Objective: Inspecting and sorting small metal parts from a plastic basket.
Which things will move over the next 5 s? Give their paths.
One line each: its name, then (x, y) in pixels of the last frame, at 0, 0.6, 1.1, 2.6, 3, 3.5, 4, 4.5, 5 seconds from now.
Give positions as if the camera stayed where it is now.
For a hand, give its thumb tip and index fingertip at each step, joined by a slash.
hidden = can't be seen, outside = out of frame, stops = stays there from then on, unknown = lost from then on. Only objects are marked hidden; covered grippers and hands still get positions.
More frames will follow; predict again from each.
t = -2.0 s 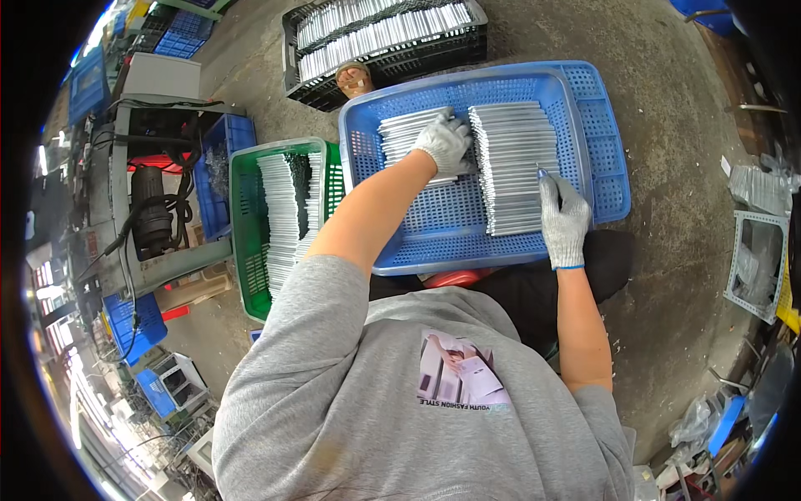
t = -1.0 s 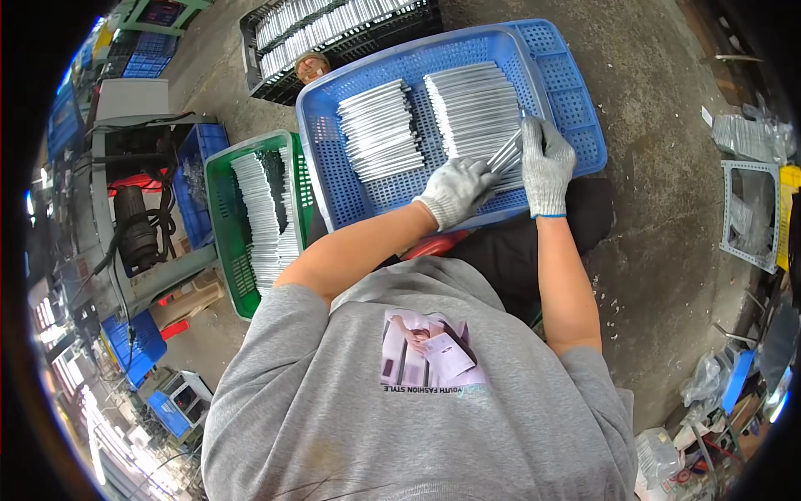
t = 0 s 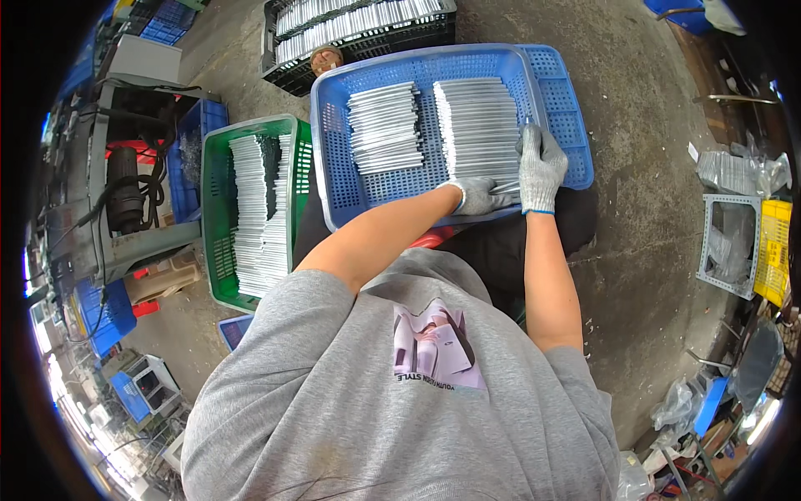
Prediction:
bunch of silver metal tubes: (498, 190) (435, 136) (379, 153) (311, 243) (309, 253) (308, 261) (309, 262) (310, 264) (330, 232)
small blue deburring tool: (528, 121) (540, 121) hidden (382, 235) (377, 235) (373, 238) (371, 238) (372, 238) (400, 210)
left hand: (510, 202)/(491, 187) (455, 128)/(464, 132) (394, 160)/(414, 148) (318, 239)/(327, 224) (323, 244)/(326, 228) (330, 261)/(323, 229) (328, 260)/(323, 230) (325, 260)/(324, 232) (327, 222)/(342, 210)
right hand: (526, 127)/(525, 130) (541, 135)/(524, 142) (425, 143)/(394, 135) (373, 238)/(400, 241) (374, 239)/(404, 242) (379, 239)/(393, 241) (367, 238)/(395, 239) (375, 238)/(388, 236) (401, 215)/(413, 215)

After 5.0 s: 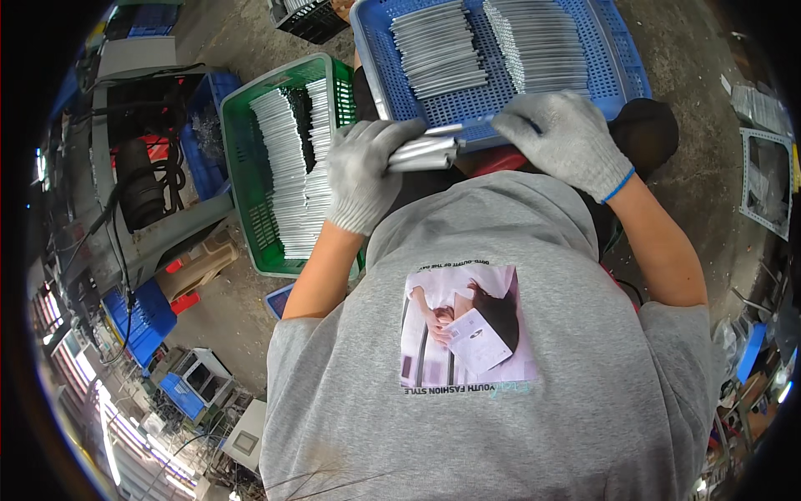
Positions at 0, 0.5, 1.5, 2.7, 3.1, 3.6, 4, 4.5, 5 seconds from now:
bunch of silver metal tubes: (411, 152) (458, 107) (413, 137) (415, 151) (437, 115) (454, 102) (416, 115) (422, 129) (423, 142)
small blue deburring tool: (493, 119) (530, 106) (500, 135) (495, 142) (521, 110) (541, 109) (515, 123) (510, 135) (509, 134)
left hand: (400, 145)/(419, 126) (455, 113)/(455, 100) (417, 141)/(421, 129) (416, 146)/(424, 130) (438, 122)/(436, 115) (456, 116)/(450, 99) (425, 135)/(439, 117) (435, 139)/(436, 127) (426, 141)/(436, 125)
right hand: (498, 123)/(506, 125) (535, 113)/(544, 111) (504, 135)/(528, 142) (503, 145)/(518, 154) (522, 116)/(537, 122) (541, 113)/(543, 105) (520, 134)/(527, 123) (517, 144)/(521, 135) (512, 137)/(518, 138)

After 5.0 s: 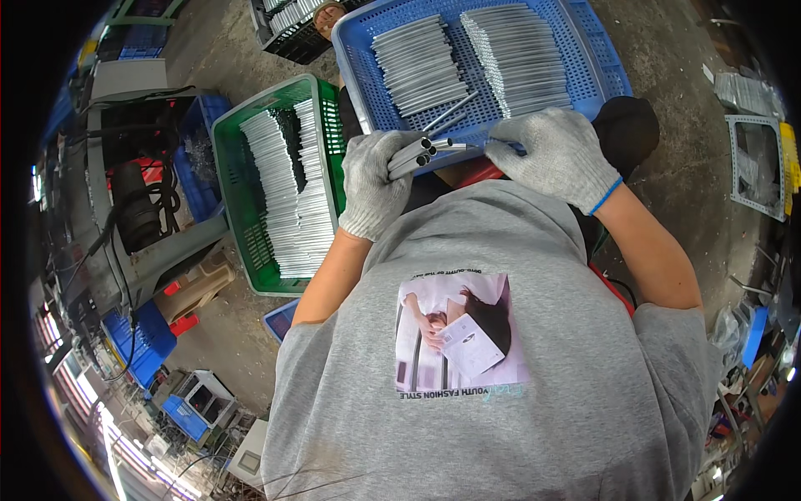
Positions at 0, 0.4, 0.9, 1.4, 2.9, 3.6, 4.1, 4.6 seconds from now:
bunch of silver metal tubes: (405, 158) (403, 159) (419, 145) (424, 121) (384, 164) (391, 178) (386, 177) (396, 155)
small blue deburring tool: (488, 144) (483, 138) (496, 121) hidden (465, 152) (463, 149) (463, 149) (473, 130)
left hand: (408, 157)/(417, 140) (411, 159)/(417, 145) (422, 147)/(422, 134) (420, 133)/(414, 117) (393, 177)/(394, 165) (398, 171)/(400, 155) (388, 173)/(395, 156) (400, 151)/(401, 141)
right hand: (490, 147)/(498, 147) (489, 142)/(497, 142) (500, 128)/(506, 125) (458, 75)/(470, 90) (467, 156)/(478, 157) (469, 152)/(480, 149) (461, 149)/(479, 154) (479, 138)/(489, 135)

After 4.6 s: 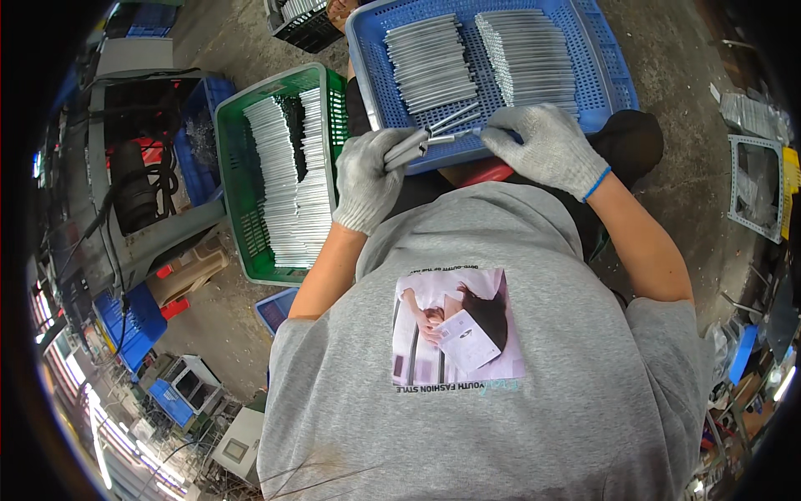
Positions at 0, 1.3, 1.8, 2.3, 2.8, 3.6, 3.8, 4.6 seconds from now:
bunch of silver metal tubes: (403, 150) (422, 143) (431, 153) (430, 154) (430, 151) (434, 121) (420, 130) (426, 152)
small blue deburring tool: (482, 132) (498, 152) (499, 148) (495, 144) (494, 143) (515, 131) (506, 141) (494, 154)
left hand: (407, 147)/(409, 136) (437, 162)/(434, 141) (431, 150)/(439, 137) (426, 153)/(436, 137) (426, 150)/(436, 135) (445, 131)/(443, 116) (413, 142)/(431, 126) (424, 151)/(437, 139)
right hand: (488, 140)/(497, 137) (502, 154)/(509, 152) (501, 148)/(510, 151) (499, 151)/(507, 149) (496, 149)/(503, 151) (513, 135)/(524, 139) (507, 146)/(515, 147) (499, 160)/(511, 165)

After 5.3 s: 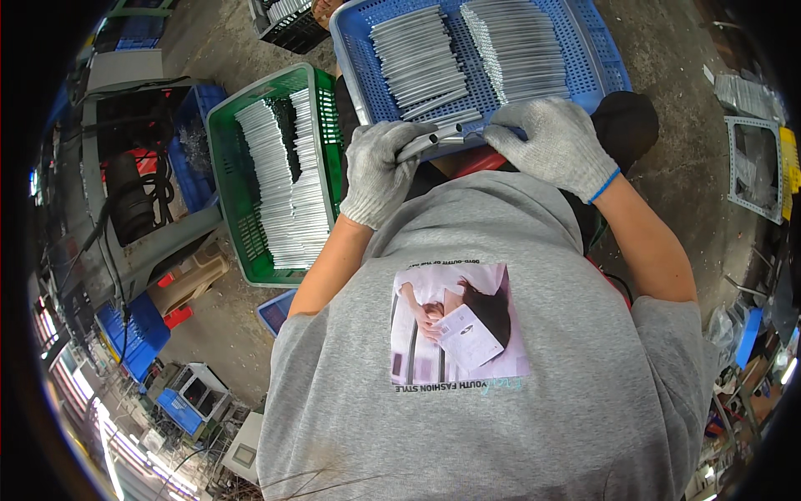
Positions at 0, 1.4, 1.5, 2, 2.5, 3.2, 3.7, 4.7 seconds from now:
bunch of silver metal tubes: (416, 145) (419, 134) (420, 136) (425, 146) (426, 148) (426, 144) (443, 121) (425, 143)
small blue deburring tool: (484, 130) (492, 136) (490, 139) (484, 144) (484, 144) (481, 136) (508, 129) (490, 145)
left hand: (429, 143)/(429, 133) (413, 138)/(431, 121) (417, 139)/(435, 123) (433, 143)/(439, 130) (435, 143)/(444, 133) (431, 139)/(437, 127) (443, 125)/(443, 113) (429, 146)/(431, 135)
right hand: (489, 132)/(497, 135) (495, 138)/(510, 145) (494, 144)/(508, 147) (489, 152)/(505, 157) (488, 149)/(504, 155) (485, 138)/(495, 141) (509, 135)/(517, 132) (495, 151)/(505, 148)

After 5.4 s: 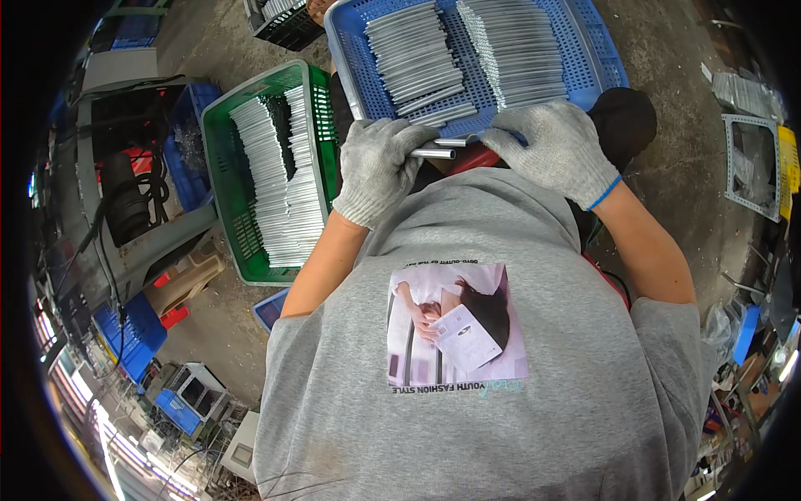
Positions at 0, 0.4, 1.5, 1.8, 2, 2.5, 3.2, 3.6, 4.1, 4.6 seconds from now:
bunch of silver metal tubes: (423, 149) (424, 149) (423, 121) (421, 129) (420, 136) (419, 142) (418, 137) (417, 136) (410, 116) (433, 118)
small blue deburring tool: (478, 138) (479, 138) (500, 125) (492, 131) (489, 135) (486, 138) (482, 136) (477, 136) (504, 106) (501, 119)
left hand: (425, 147)/(430, 134) (426, 146)/(430, 134) (419, 122)/(423, 107) (433, 131)/(432, 116) (434, 138)/(432, 131) (441, 144)/(437, 135) (439, 140)/(436, 129) (441, 141)/(438, 127) (424, 118)/(416, 114) (444, 118)/(445, 113)
right hand: (487, 136)/(502, 143) (488, 142)/(499, 147) (502, 131)/(512, 127) (498, 139)/(507, 135) (490, 140)/(505, 143) (488, 141)/(503, 144) (486, 141)/(497, 146) (484, 144)/(491, 143) (504, 108)/(515, 113) (501, 123)/(509, 125)

